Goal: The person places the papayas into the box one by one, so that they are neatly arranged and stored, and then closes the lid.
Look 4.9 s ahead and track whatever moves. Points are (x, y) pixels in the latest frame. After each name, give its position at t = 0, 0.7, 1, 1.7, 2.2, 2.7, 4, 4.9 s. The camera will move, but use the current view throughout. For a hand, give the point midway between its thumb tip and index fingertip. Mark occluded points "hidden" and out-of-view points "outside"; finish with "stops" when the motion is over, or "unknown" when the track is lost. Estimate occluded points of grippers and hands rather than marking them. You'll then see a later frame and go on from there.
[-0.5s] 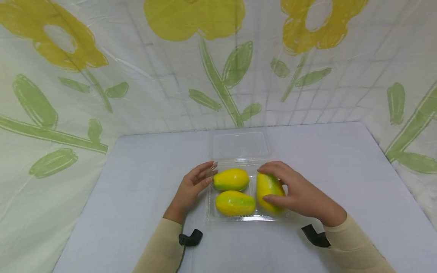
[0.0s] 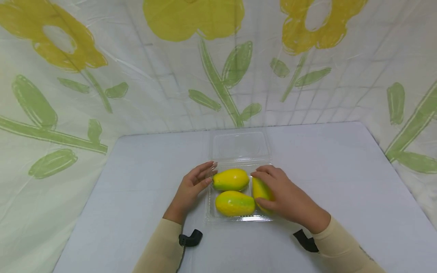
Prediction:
right hand: (252, 187) (250, 187) (254, 183) (277, 151) (271, 159) (271, 159) (273, 163) (275, 165)

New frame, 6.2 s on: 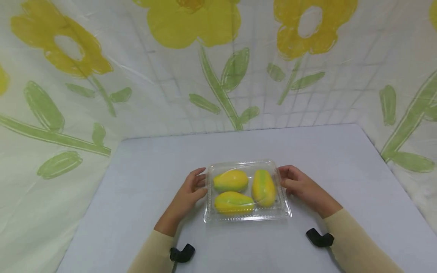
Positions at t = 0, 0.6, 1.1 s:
left hand: (204, 178) (204, 186) (205, 208)
right hand: (276, 178) (280, 197) (284, 212)

